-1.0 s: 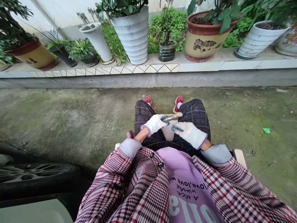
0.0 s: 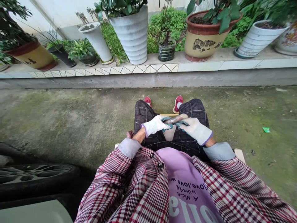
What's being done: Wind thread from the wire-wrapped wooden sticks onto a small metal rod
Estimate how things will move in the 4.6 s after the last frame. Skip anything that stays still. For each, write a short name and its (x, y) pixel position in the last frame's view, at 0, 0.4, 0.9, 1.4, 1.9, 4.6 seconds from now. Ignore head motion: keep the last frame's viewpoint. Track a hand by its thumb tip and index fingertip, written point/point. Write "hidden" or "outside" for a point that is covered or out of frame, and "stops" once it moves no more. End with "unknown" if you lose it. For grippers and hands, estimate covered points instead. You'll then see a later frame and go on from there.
thick wooden stick with a small wire coil: (173, 121) (170, 120) (168, 113) (166, 113) (162, 111) (171, 123)
left hand: (173, 126)/(174, 122) (169, 125)/(169, 123) (171, 119)/(172, 116) (170, 116)/(171, 113) (166, 116)/(166, 114) (170, 129)/(172, 125)
right hand: (178, 124)/(176, 125) (174, 128)/(174, 129) (182, 119)/(181, 121) (182, 116)/(182, 118) (175, 127)/(173, 129) (179, 125)/(174, 125)

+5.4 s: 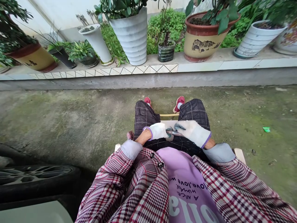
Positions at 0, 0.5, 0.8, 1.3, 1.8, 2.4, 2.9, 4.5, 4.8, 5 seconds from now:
thick wooden stick with a small wire coil: (172, 122) (172, 121) (166, 111) (168, 115) (171, 119) (171, 120) (172, 120) (126, 101) (93, 103) (93, 110)
wooden stick wrapped with wire near one end: hidden hidden hidden hidden hidden hidden hidden (181, 89) (190, 90) (211, 90)
right hand: (176, 128)/(175, 129) (178, 124)/(174, 124) (176, 125)/(173, 124) (178, 125)/(177, 128) (176, 125)/(174, 126) (176, 128)/(175, 130) (179, 122)/(176, 122) (174, 93)/(174, 97) (187, 96)/(185, 95) (206, 94)/(201, 94)

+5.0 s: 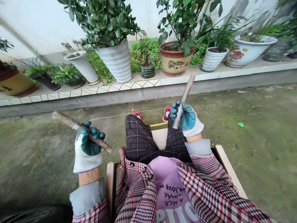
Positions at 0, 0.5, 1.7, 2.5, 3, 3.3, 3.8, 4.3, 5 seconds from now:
thick wooden stick with a small wire coil: (82, 131) (46, 146) (78, 147) (105, 144) (73, 135) (112, 125) (139, 127) (157, 140) (158, 134)
wooden stick wrapped with wire near one end: (184, 101) (189, 100) (194, 115) (184, 104) (181, 100) (177, 104) (167, 114) (152, 127) (152, 127)
left hand: (85, 131)/(88, 125) (40, 147)/(52, 138) (72, 139)/(74, 140) (105, 135)/(104, 135) (75, 129)/(76, 128) (115, 121)/(115, 116) (145, 125)/(142, 123) (156, 143)/(159, 140) unknown
right hand: (181, 104)/(177, 104) (177, 110)/(178, 105) (186, 112)/(185, 110) unknown

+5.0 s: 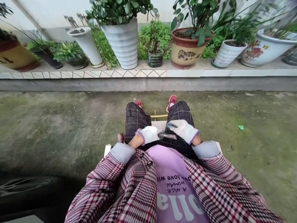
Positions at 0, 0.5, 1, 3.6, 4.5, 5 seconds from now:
right hand: (169, 126)/(167, 127) (163, 130)/(161, 132) (168, 124)/(166, 125) (165, 127)/(164, 130) (166, 127)/(164, 127) (166, 129)/(165, 130)

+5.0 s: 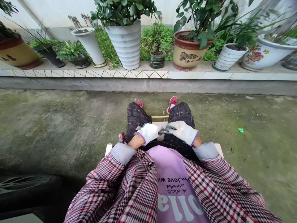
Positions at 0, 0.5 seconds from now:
thick wooden stick with a small wire coil: (157, 130) (165, 125)

